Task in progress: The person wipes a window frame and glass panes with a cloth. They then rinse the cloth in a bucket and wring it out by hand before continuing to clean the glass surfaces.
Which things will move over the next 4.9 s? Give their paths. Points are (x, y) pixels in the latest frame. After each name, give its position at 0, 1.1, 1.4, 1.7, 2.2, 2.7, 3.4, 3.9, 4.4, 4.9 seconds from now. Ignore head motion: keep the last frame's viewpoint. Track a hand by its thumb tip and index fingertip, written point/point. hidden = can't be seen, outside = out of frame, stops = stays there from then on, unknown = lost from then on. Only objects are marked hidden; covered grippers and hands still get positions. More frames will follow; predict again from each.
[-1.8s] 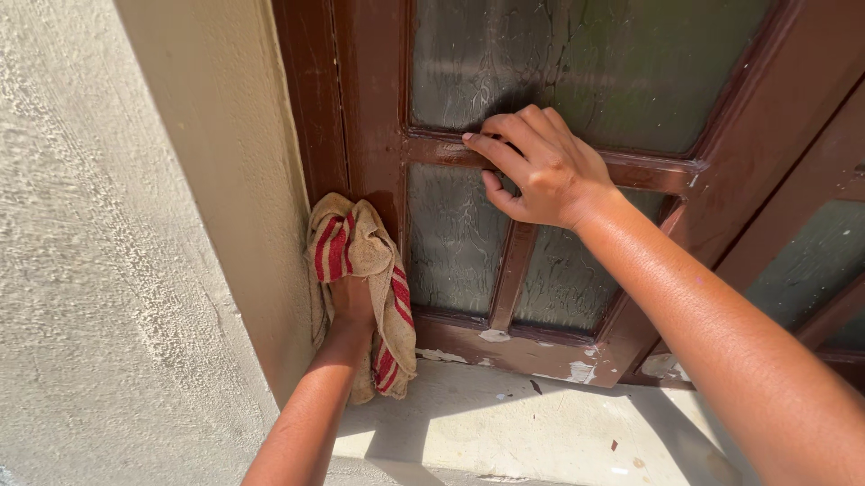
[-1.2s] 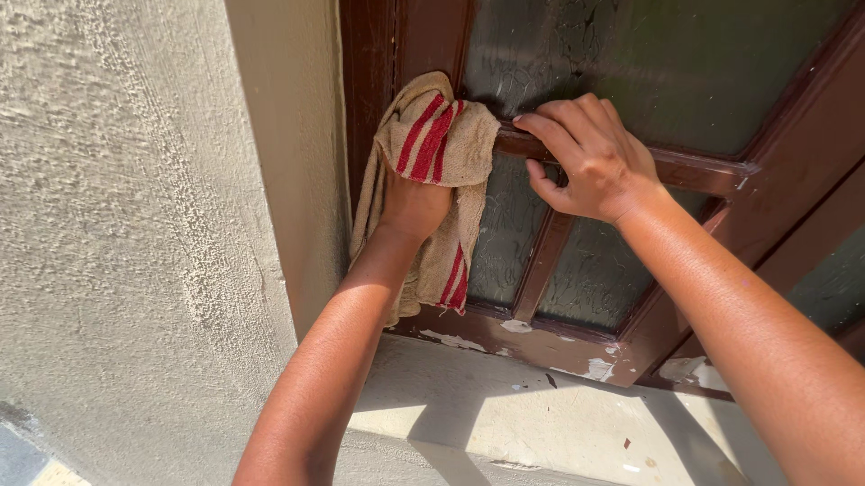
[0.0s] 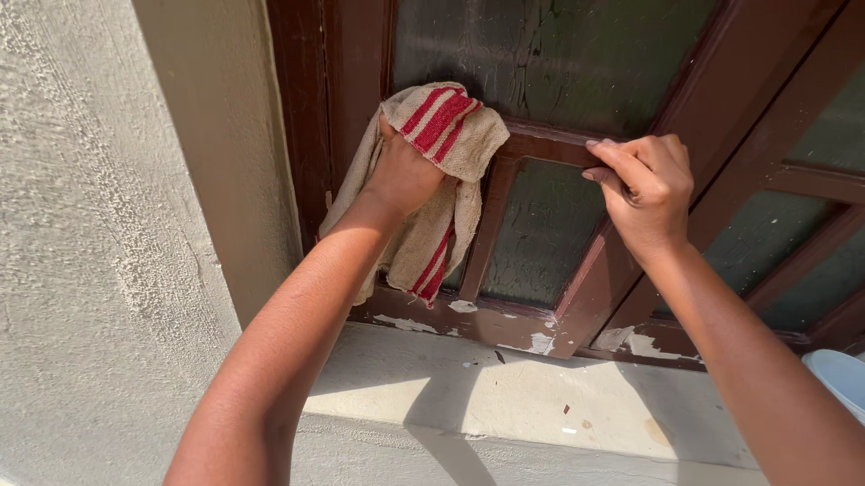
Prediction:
beige cloth with red stripes: (426, 169) (430, 169) (432, 177) (503, 188) (481, 179) (514, 196) (527, 201) (524, 198) (564, 202) (573, 221)
left hand: (453, 147)/(470, 113) (470, 151)/(461, 110) (474, 164)/(466, 134) (541, 178)/(541, 132) (524, 172)/(520, 125) (554, 173)/(548, 126) (580, 177)/(584, 130) (566, 176)/(570, 129) (607, 178)/(612, 141) (630, 190)/(625, 159)
right hand: (586, 171)/(595, 153) (593, 162)/(595, 142) (598, 167)/(600, 142) (609, 172)/(616, 141) (617, 163)/(630, 135) (630, 156)/(645, 119) (650, 152)/(646, 127) (698, 136)/(720, 105) (714, 137)/(762, 108) (704, 148)/(719, 122)

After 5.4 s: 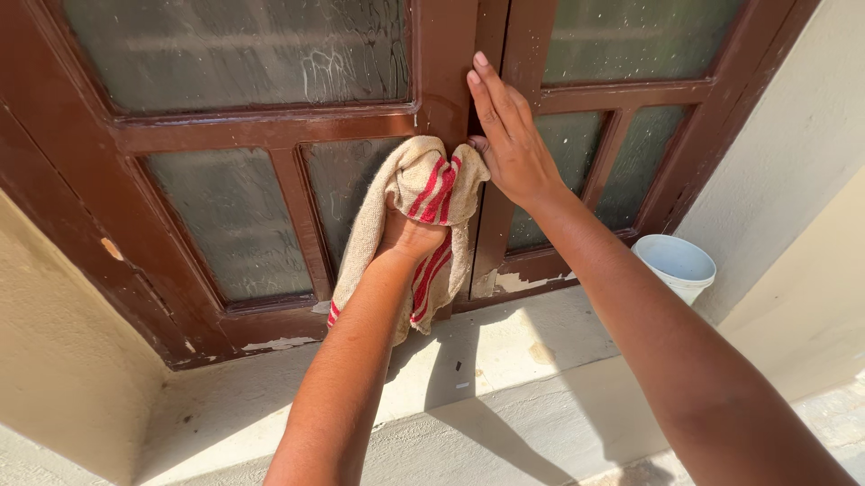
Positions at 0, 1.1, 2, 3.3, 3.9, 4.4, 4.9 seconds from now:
beige cloth with red stripes: (416, 219) (417, 245) (334, 237) (322, 281) (339, 321) (370, 325) (379, 329)
left hand: (456, 199)/(449, 166) (447, 233)/(449, 192) (356, 225)/(378, 183) (318, 256)/(338, 236) (369, 318)/(368, 304) (409, 326)/(418, 293) (443, 322)/(423, 289)
right hand: (471, 134)/(469, 77) (484, 119)/(459, 85) (480, 124)/(460, 89) stops

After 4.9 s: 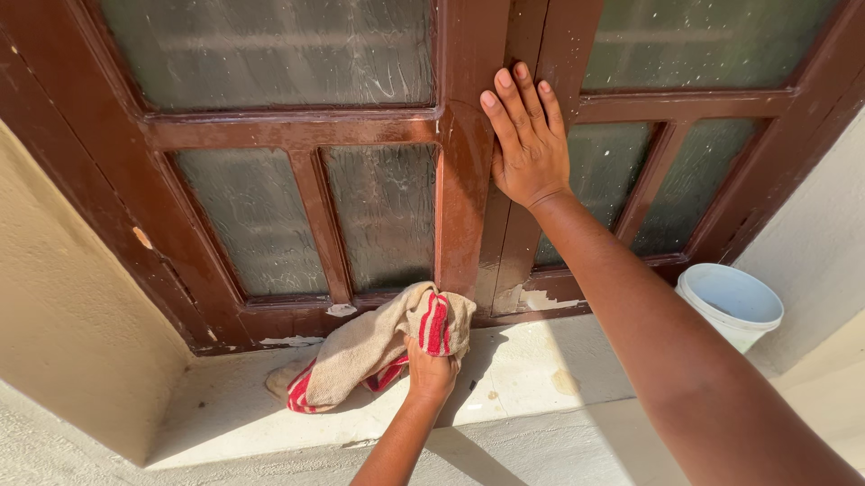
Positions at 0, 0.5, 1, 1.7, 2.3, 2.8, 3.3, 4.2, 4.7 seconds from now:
beige cloth with red stripes: (392, 337) (424, 242) (430, 292) (378, 235) (382, 316) (369, 242) (317, 248) (279, 249) (253, 251)
left hand: (460, 336)/(441, 300) (460, 231)/(449, 181) (474, 290)/(458, 249) (413, 215)/(388, 175) (417, 311)/(396, 273) (422, 204)/(389, 167) (338, 221)/(329, 192) (312, 217)/(283, 178) (272, 224)/(275, 228)

